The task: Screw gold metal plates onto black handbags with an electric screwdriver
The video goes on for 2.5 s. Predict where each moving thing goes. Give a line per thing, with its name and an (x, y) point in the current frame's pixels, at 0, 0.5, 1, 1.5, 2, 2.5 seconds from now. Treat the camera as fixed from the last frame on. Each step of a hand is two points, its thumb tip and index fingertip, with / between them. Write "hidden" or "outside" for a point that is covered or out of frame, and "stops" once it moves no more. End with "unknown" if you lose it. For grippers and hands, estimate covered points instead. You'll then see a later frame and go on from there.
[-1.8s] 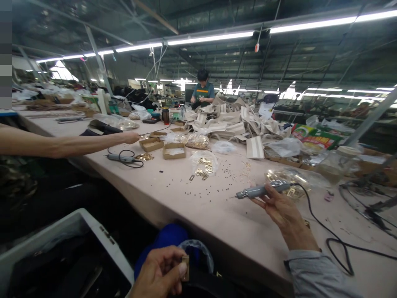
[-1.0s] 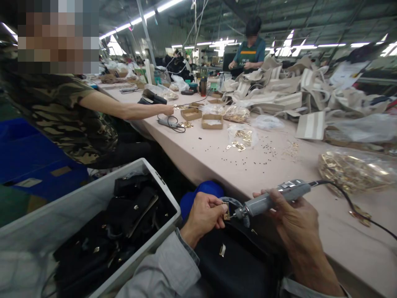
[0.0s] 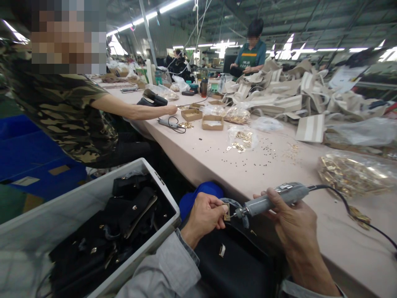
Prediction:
grey electric screwdriver: (273, 200) (281, 201) (284, 202) (287, 204) (286, 210) (294, 208)

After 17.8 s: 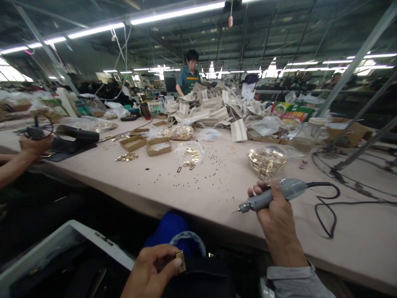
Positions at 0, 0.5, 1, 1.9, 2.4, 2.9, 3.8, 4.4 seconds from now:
grey electric screwdriver: (273, 196) (251, 218) (239, 220) (234, 223) (234, 224) (233, 224) (236, 225) (237, 227)
gold metal plate: (181, 262) (197, 257) (197, 258) (194, 263) (194, 265) (195, 266) (193, 260) (191, 262)
black handbag with gold clasp: (202, 281) outside outside outside stops
left hand: (186, 255)/(184, 268) (202, 252)/(199, 255) (199, 254)/(200, 256) (199, 263)/(197, 260) (198, 269)/(196, 261) (199, 275)/(194, 261) (198, 270)/(194, 258) (198, 270)/(190, 256)
right hand: (272, 180)/(269, 185) (241, 204)/(245, 205) (224, 210)/(234, 205) (219, 212)/(230, 209) (219, 214)/(230, 210) (219, 215)/(229, 210) (219, 215)/(231, 210) (221, 218)/(231, 213)

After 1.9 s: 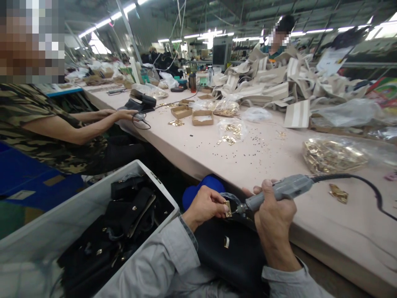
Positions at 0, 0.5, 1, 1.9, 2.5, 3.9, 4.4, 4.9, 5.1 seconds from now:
grey electric screwdriver: (277, 193) (276, 194) (275, 194) (278, 195) (280, 197) (281, 202) (282, 205) stops
left hand: (232, 210)/(230, 209) (231, 214)/(229, 209) (231, 218)/(227, 209) (230, 216)/(226, 207) stops
right hand: (265, 179)/(273, 182) (264, 180)/(273, 183) (264, 181)/(272, 183) (263, 181)/(273, 184) (265, 184)/(274, 185) (268, 187)/(275, 190) (270, 188)/(277, 193) (274, 190)/(278, 196) (273, 190)/(278, 196)

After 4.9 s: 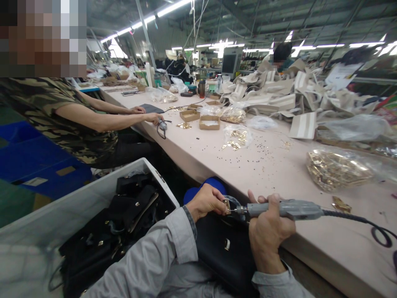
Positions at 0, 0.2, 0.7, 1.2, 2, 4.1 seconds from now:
gold metal plate: (227, 207) (227, 207) (227, 207) (227, 207) (228, 207) (229, 215)
left hand: (231, 214)/(227, 205) (230, 214)/(226, 205) (232, 214)/(226, 205) (231, 214)/(227, 206) (231, 216)/(228, 208) (232, 214)/(229, 215)
right hand: (275, 193)/(278, 200) (274, 194)/(278, 200) (275, 194)/(281, 200) (271, 195)/(282, 198) (256, 198)/(272, 196) (251, 199)/(260, 198)

